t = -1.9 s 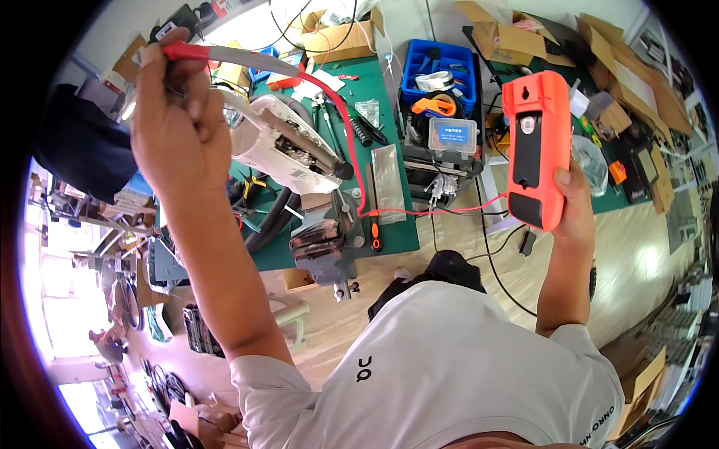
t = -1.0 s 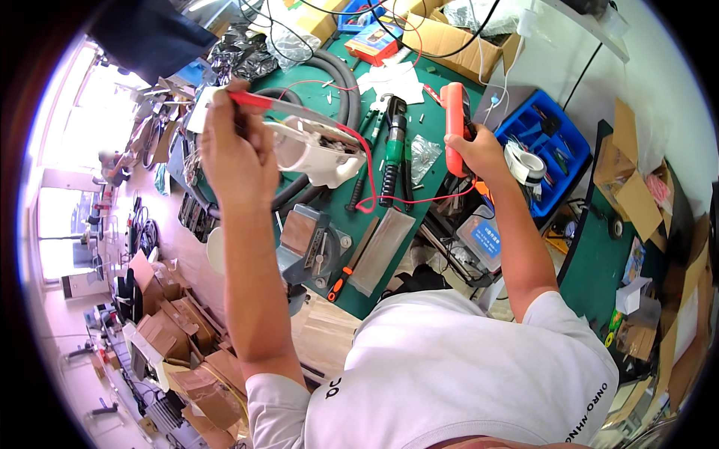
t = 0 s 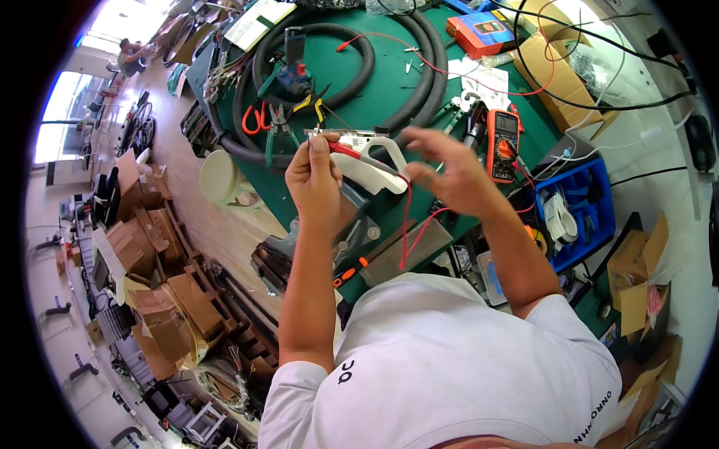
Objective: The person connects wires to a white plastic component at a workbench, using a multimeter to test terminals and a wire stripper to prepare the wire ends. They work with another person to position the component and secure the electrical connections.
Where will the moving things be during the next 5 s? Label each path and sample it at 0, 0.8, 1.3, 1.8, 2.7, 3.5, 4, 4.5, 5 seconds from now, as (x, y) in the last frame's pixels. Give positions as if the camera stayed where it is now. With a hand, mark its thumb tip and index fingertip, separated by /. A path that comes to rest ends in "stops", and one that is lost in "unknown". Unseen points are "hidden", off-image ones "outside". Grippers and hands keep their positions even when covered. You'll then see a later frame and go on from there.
red and grey test probe: (357, 155) (392, 148) (408, 137) (432, 141) (400, 147) (419, 145) (428, 178) hidden hidden
bundle of thin wires with white sleeve: hidden (327, 187) (336, 195) (377, 198) (363, 202) (354, 187) (340, 187) (335, 187) (347, 187)
left hand: (315, 137)/(337, 138) (344, 192)/(365, 187) (317, 191)/(345, 181) (383, 196)/(394, 196) (360, 197)/(384, 192) (347, 192)/(363, 193) (332, 183)/(353, 180) (328, 183)/(348, 180) (339, 188)/(363, 188)
right hand: (408, 169)/(411, 130) (368, 173)/(357, 161) (377, 165)/(374, 165) (398, 169)/(393, 177) (376, 180)/(371, 182) (405, 165)/(393, 174) (429, 189)/(429, 177) (370, 193)/(369, 176) (360, 175)/(353, 172)

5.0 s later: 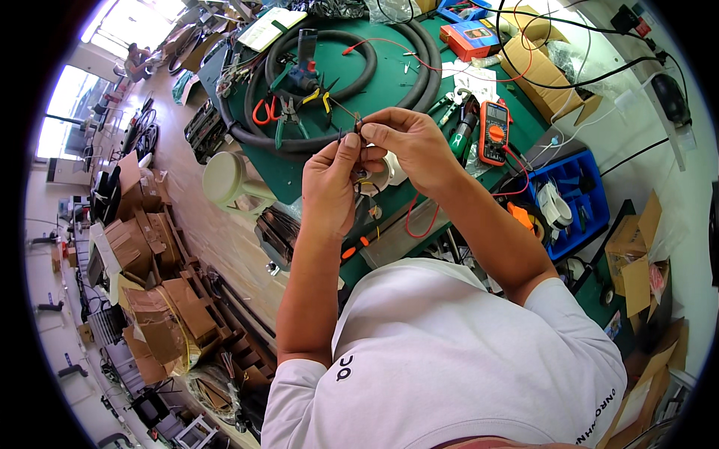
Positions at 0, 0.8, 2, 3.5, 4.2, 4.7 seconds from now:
bundle of thin wires with white sleeve: (356, 137) (354, 157) (357, 150) (318, 157) (316, 155) (335, 147)
red alligator clip lead: (348, 51) (348, 51) (348, 51) (344, 49) (343, 53) (391, 132)
left hand: (349, 136)/(370, 139) (316, 136)/(345, 147) (354, 150)/(365, 147) (323, 158)/(329, 157) (317, 148)/(327, 150) (337, 145)/(346, 148)
right hand: (368, 124)/(362, 126) (370, 118)/(362, 121) (374, 123)/(366, 126) (354, 52)/(352, 46) (350, 57)/(352, 58) (398, 136)/(391, 133)

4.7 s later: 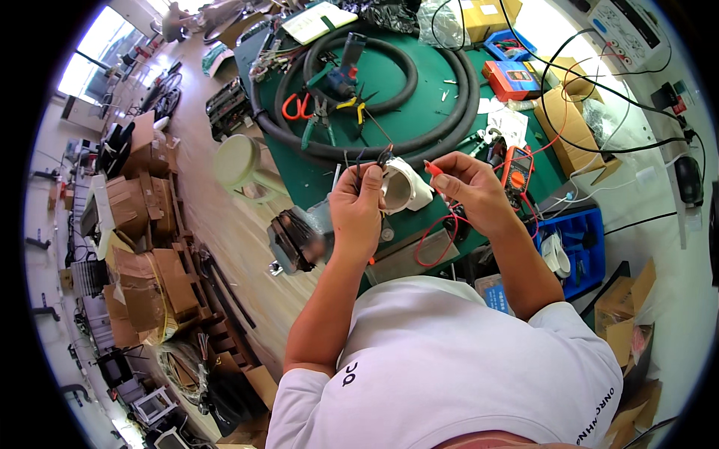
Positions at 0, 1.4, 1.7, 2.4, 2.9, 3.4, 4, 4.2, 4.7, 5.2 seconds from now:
bundle of thin wires with white sleeve: (370, 167) (375, 168) (373, 168) (368, 167) (369, 171) (365, 171) (354, 178) (350, 171) stops
red alligator clip lead: (433, 169) (413, 158) (411, 161) (407, 155) (404, 155) (400, 142) stops
left hand: (373, 166)/(380, 170) (385, 169)/(386, 170) (384, 170)/(386, 171) (368, 166)/(388, 168) (365, 169)/(388, 170) (362, 169)/(386, 168) (350, 164)/(378, 160) (353, 162)/(379, 169) (346, 163)/(369, 172) (349, 150)/(365, 164)
right hand: (436, 173)/(428, 167) (422, 167)/(415, 163) (424, 166)/(415, 159) (419, 163)/(409, 161) (415, 169)/(407, 164) (403, 200)/(409, 183) (361, 200)/(363, 182) (356, 190)/(357, 177) (350, 181)/(354, 172) (352, 184)/(352, 179)

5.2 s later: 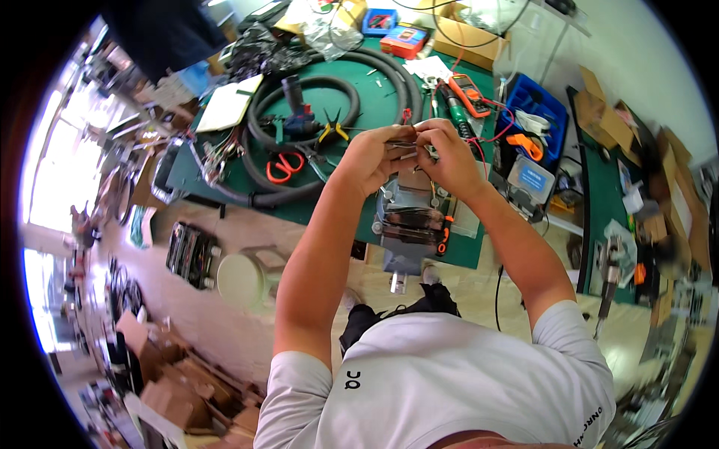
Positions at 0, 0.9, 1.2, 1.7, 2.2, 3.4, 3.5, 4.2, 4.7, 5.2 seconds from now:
bundle of thin wires with white sleeve: (409, 143) (408, 129) (419, 129) (479, 160) (494, 165) (505, 180) (506, 181) (504, 182) (467, 164) (445, 144)
left hand: (401, 128)/(415, 132) (396, 130)/(405, 123) (347, 137)/(362, 137) (196, 182)/(202, 182) (220, 173)/(217, 167) (250, 168)/(232, 149) (250, 169)/(232, 149) (251, 168)/(235, 150) (247, 170)/(232, 146) (251, 182)/(239, 157)
right hand: (421, 149)/(423, 142) (420, 127)/(421, 121) (431, 121)/(428, 117) (489, 147)/(494, 146) (508, 160)/(510, 158) (519, 175)/(520, 172) (520, 176)/(521, 173) (518, 178)/(520, 174) (485, 160)/(488, 156) (462, 137)/(460, 134)

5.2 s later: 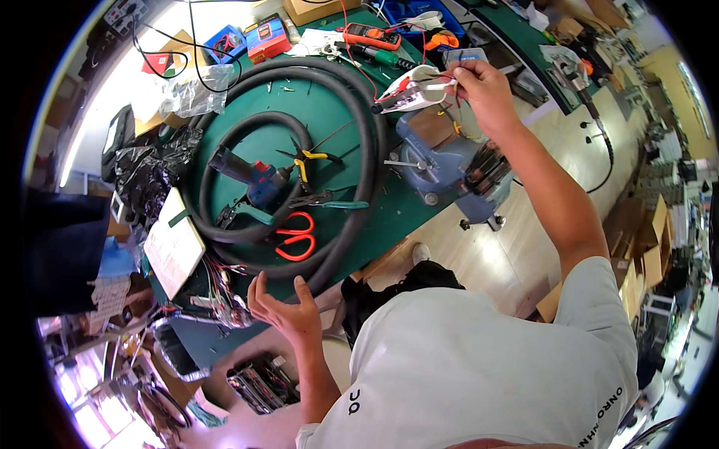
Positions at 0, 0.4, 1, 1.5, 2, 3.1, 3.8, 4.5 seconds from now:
bundle of thin wires with white sleeve: (445, 84) (436, 84) (462, 104) (452, 98) (453, 99) (451, 94) (455, 100) (450, 90)
left hand: (297, 282)/(262, 276) (416, 244)/(401, 232) (485, 121)/(471, 116) (453, 99)/(446, 103) (451, 110)/(445, 113) (450, 93)/(434, 87) (454, 104)/(441, 102) (451, 98)/(437, 96)
right hand: (458, 68)/(450, 67) (440, 72)/(434, 71) (445, 79)/(438, 82) (452, 81)/(445, 83) (465, 101)/(460, 91) (440, 77)/(442, 85) (458, 89)/(456, 94) (461, 78)/(451, 84)

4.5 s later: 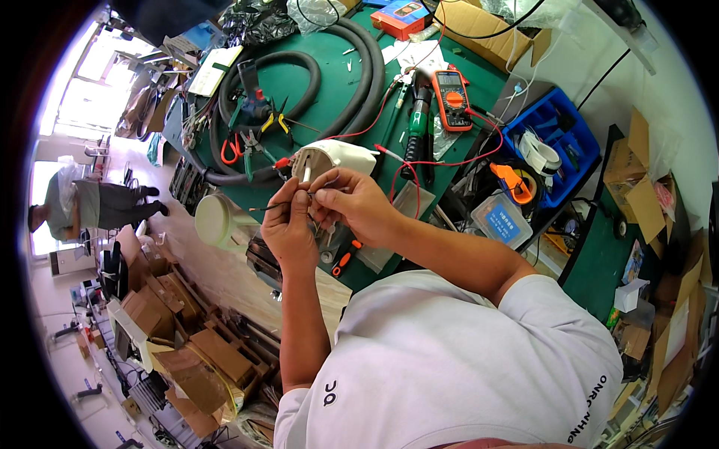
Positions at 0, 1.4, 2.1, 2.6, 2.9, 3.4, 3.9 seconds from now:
black clip lead: hidden (448, 152) (425, 157) (422, 163) (426, 171) (417, 177) (409, 177)
left hand: (300, 194)/(294, 180) (295, 196)/(290, 185) (318, 183)/(316, 169) (319, 181)/(316, 168) (312, 181)/(313, 168) (299, 187)/(299, 173) (301, 189)/(302, 177)
right hand: (320, 192)/(314, 186) (450, 151)/(443, 147) (429, 142)/(422, 142) (427, 147)/(421, 147) (431, 156)/(424, 155) (424, 165)/(419, 165) (416, 166)/(410, 167)

